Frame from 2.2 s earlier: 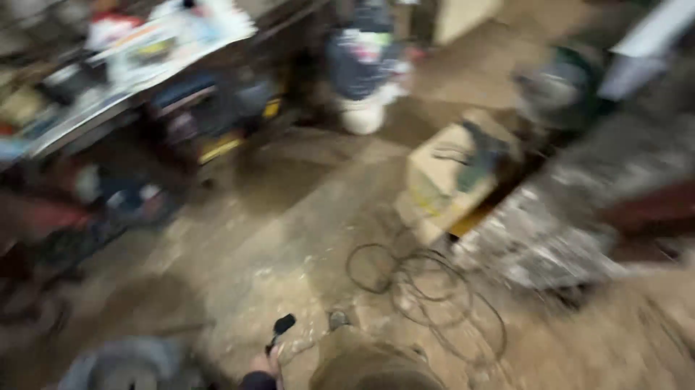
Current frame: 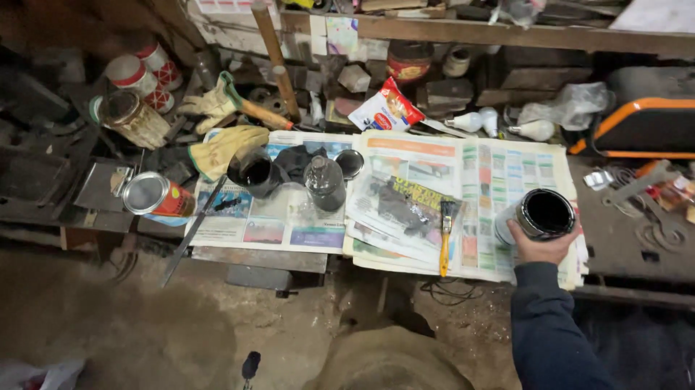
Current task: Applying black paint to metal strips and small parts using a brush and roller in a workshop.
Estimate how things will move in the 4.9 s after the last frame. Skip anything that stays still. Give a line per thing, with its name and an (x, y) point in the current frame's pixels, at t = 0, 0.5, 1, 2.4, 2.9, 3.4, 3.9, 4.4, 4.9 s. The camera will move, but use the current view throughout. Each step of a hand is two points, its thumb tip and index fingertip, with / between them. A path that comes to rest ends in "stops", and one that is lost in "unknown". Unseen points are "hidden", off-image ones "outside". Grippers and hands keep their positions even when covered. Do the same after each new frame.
small black paint roller: hidden hidden (311, 298) (389, 251) (372, 225) (363, 206) (364, 238) (430, 230) (419, 252)
open can of black paint: (538, 219) (435, 144) (393, 150) stops
yellow-handled paintbrush: (445, 236) (445, 236) (445, 236) (433, 248) (434, 250) (434, 251) (437, 253) (455, 246) (454, 243)
right hand: (510, 222)/(572, 214) (421, 166)/(450, 129) (424, 211)/(445, 201) (422, 263)/(441, 274) (421, 265)/(441, 276) (422, 265)/(441, 277) (426, 266)/(442, 277) (460, 264)/(467, 269) (463, 260)/(471, 267)

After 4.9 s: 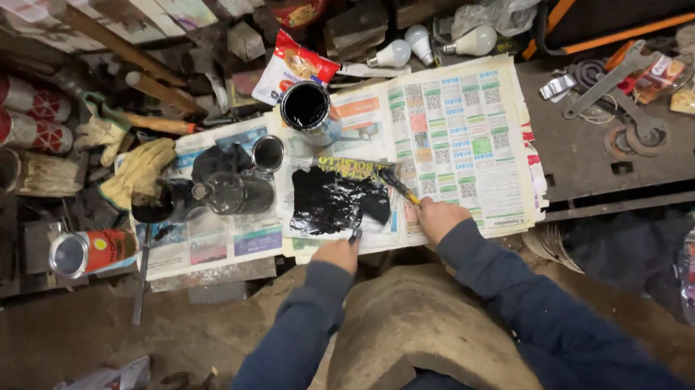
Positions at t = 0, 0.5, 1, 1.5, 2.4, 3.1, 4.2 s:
small black paint roller: (375, 208) (371, 216) (300, 196) (299, 226) (316, 215) (298, 218) (314, 223)
yellow-handled paintbrush: (405, 191) (406, 191) (406, 189) (406, 191) (427, 176) (421, 141) (441, 140)
glossy magazine sheet with yellow lettering: (343, 199) (343, 199) (343, 199) (343, 199) (343, 199) (343, 199) (381, 194)
left hand: (360, 235)/(347, 254) (356, 247)/(344, 262) (293, 234)/(289, 231) (291, 266)/(286, 254) (304, 254)/(301, 237) (297, 268)/(284, 254) (303, 282)/(289, 264)
right hand: (417, 207)/(429, 210) (417, 204)/(430, 209) (418, 205)/(433, 207) (421, 205)/(433, 205) (454, 175)/(436, 169) (416, 154)/(421, 143) (430, 193)/(426, 182)

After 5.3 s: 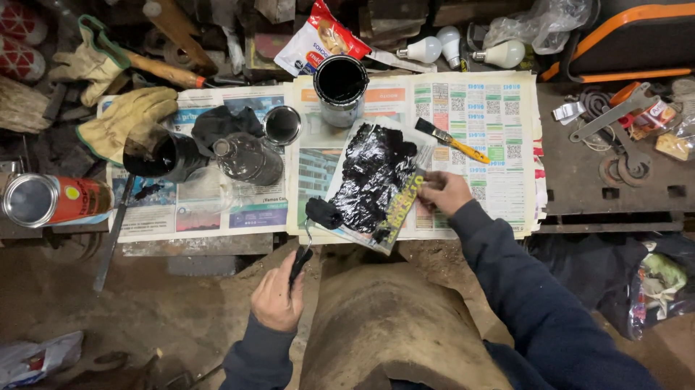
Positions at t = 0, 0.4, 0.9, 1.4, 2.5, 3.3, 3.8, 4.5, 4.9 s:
small black paint roller: (323, 213) (329, 211) (329, 212) (371, 177) (381, 161) (389, 200) (391, 205) (370, 171) (359, 176)
glossy magazine sheet with yellow lettering: (378, 182) (395, 170) (383, 175) (377, 179) (388, 168) (390, 173) (385, 180) stops
left hand: (298, 269)/(290, 249) (303, 267)/(295, 247) (301, 266)/(295, 247) (359, 222)/(361, 197) (391, 203)/(383, 185) (389, 241)/(387, 216) (360, 249)/(373, 217) (353, 213)/(336, 205) (331, 205)/(317, 207)
right hand: (421, 190)/(423, 178) (429, 189)/(433, 181) (423, 211)/(408, 195) (410, 222)/(406, 199) (428, 222)/(416, 206) (440, 221)/(430, 204) stops

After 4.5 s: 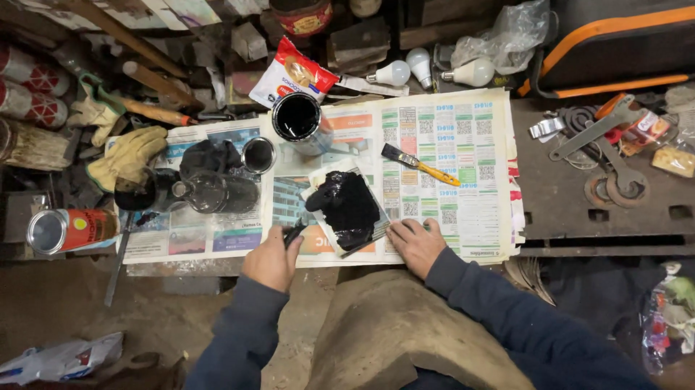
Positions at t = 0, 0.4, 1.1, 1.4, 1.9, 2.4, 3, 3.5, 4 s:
small black paint roller: (319, 199) (303, 206) (330, 218) (324, 229) (362, 222) (328, 225) (327, 226) (315, 218) (341, 211)
glossy magazine sheet with yellow lettering: (347, 206) (347, 206) (347, 206) (347, 206) (347, 206) (347, 206) (345, 208) (358, 205) (349, 227)
left hand: (300, 240)/(287, 232) (272, 236)/(264, 236) (314, 241)/(303, 249) (306, 251)/(294, 258) (344, 254)/(336, 255) (309, 260)/(301, 263) (317, 257)/(305, 262) (296, 257)/(288, 254) (321, 250)/(312, 249)
right hand: (402, 244)/(390, 229) (401, 245)/(388, 229) (395, 244)/(385, 229) (397, 246)/(385, 230) (400, 246)/(387, 230) (392, 241)/(389, 233) (372, 197)/(372, 194) (391, 209)/(390, 197) (394, 222)/(380, 217)

